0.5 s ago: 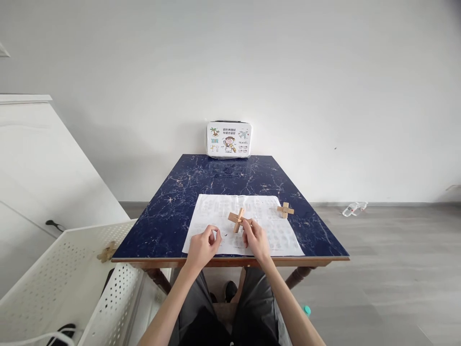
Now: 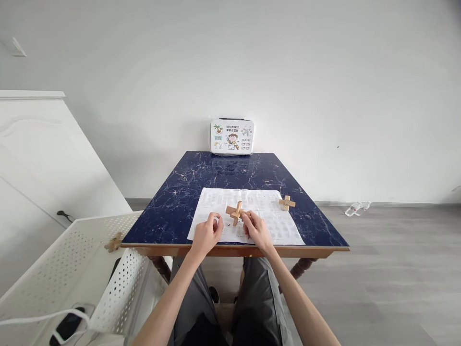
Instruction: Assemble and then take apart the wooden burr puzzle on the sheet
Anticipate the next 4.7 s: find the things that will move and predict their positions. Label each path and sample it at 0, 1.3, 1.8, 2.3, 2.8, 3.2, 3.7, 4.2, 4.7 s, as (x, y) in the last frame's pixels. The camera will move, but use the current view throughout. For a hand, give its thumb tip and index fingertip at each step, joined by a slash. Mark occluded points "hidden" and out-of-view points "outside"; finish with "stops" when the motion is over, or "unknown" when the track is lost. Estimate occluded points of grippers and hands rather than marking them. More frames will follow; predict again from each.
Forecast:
darker wooden cross puzzle: (236, 212) (234, 212) (227, 219) (226, 222) (226, 222) (224, 222) (224, 222) (226, 223) (226, 225)
left hand: (221, 220)/(221, 220) (222, 218)/(221, 222) (230, 233)/(224, 206) (229, 237)/(228, 211) (230, 236)/(227, 209) (226, 236)/(225, 211) (228, 234)/(223, 206) (231, 238)/(227, 211) (231, 238)/(229, 210)
right hand: (244, 214)/(243, 223) (242, 213)/(244, 225) (234, 219)/(235, 228) (233, 220)/(230, 227) (235, 220)/(231, 223) (233, 224)/(227, 227) (233, 222)/(228, 224) (234, 221)/(232, 224) (236, 219)/(235, 225)

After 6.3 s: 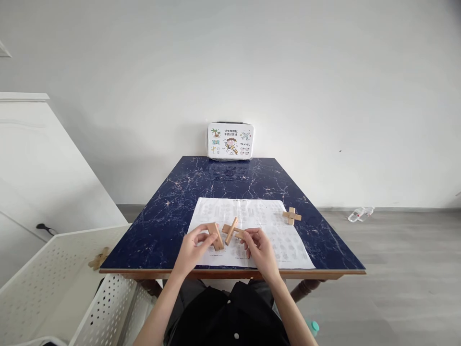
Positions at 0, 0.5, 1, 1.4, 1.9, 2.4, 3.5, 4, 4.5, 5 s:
darker wooden cross puzzle: (232, 231) (233, 228) (225, 196) (222, 201) stops
flat notched wooden puzzle piece: (215, 236) (201, 212) (207, 208) (208, 212) hidden hidden hidden hidden hidden hidden
left hand: (216, 234)/(217, 226) (206, 208)/(202, 203) (214, 201)/(212, 196) (213, 202)/(212, 195) (223, 215)/(220, 191) stops
right hand: (246, 232)/(245, 234) (246, 226)/(245, 230) (233, 194)/(234, 197) (233, 198)/(233, 200) (230, 199)/(230, 201) (230, 200)/(229, 201) (232, 198)/(230, 199) stops

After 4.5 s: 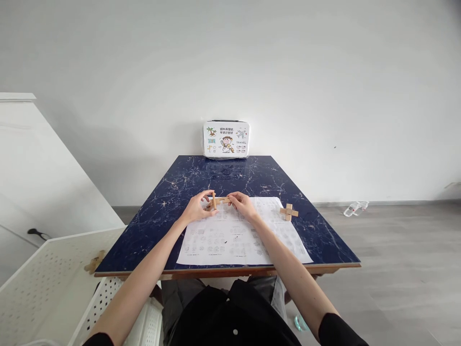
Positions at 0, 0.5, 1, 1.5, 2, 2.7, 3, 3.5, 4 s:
darker wooden cross puzzle: (218, 201) (218, 200) (218, 201) (217, 199) (224, 199) (218, 207) (207, 202) stops
lighter wooden cross puzzle: (289, 211) (289, 211) (289, 211) (289, 211) (289, 211) (289, 211) (289, 211) (284, 212) (242, 206)
slotted wooden puzzle piece: hidden hidden hidden (212, 199) (209, 202) (209, 208) (208, 209) hidden hidden
left hand: (218, 211)/(216, 192) (218, 212)/(216, 192) (218, 211)/(216, 191) (217, 209)/(214, 191) (213, 212)/(211, 193) (217, 216)/(218, 201) (216, 216)/(219, 201) (215, 211)/(219, 200) (214, 207)/(213, 194)
right hand: (229, 196)/(228, 197) (229, 196)/(227, 198) (230, 195)/(228, 197) (230, 195)/(228, 197) (238, 193)/(234, 196) (227, 206)/(223, 202) (250, 201)/(246, 196) (285, 216)/(280, 205) (241, 211)/(238, 200)

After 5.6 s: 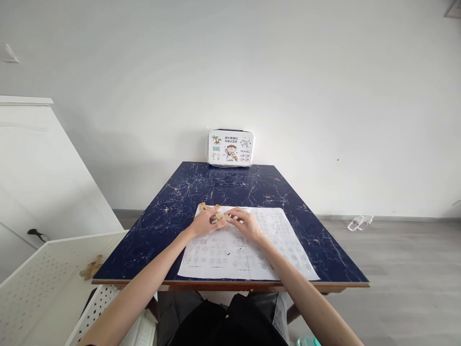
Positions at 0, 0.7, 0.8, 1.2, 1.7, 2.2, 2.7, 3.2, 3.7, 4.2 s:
left hand: (226, 222)/(218, 224) (227, 226)/(225, 209) (226, 226)/(224, 209) (226, 225)/(224, 209) (226, 225)/(224, 209) (227, 223)/(227, 206) stops

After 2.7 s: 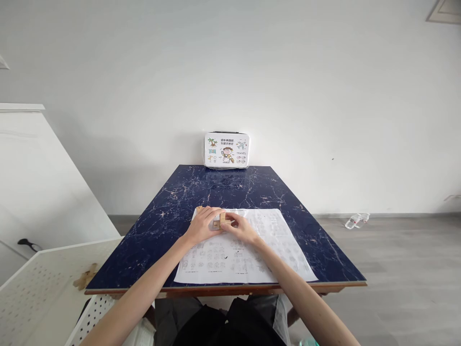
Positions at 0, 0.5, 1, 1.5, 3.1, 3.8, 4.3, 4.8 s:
left hand: (226, 228)/(227, 212) (226, 230)/(227, 212) (226, 229)/(227, 211) (228, 232)/(227, 212) (224, 224)/(220, 207) (223, 225)/(222, 207) (219, 216)/(213, 203) (219, 225)/(218, 211)
right hand: (221, 225)/(221, 216) (221, 228)/(219, 218) (225, 226)/(219, 217) (229, 224)/(217, 219) (226, 221)/(223, 214) (223, 221)/(223, 226) (234, 213)/(235, 222) (229, 217)/(235, 226)

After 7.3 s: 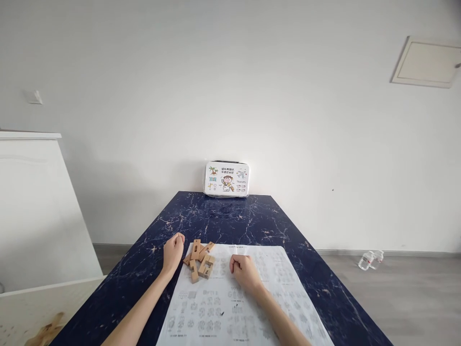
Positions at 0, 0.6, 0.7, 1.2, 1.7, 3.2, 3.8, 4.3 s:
left hand: (181, 239)/(184, 245) (185, 241)/(187, 246) (186, 240)/(188, 247) (189, 241)/(192, 248) (189, 242)/(193, 248) stops

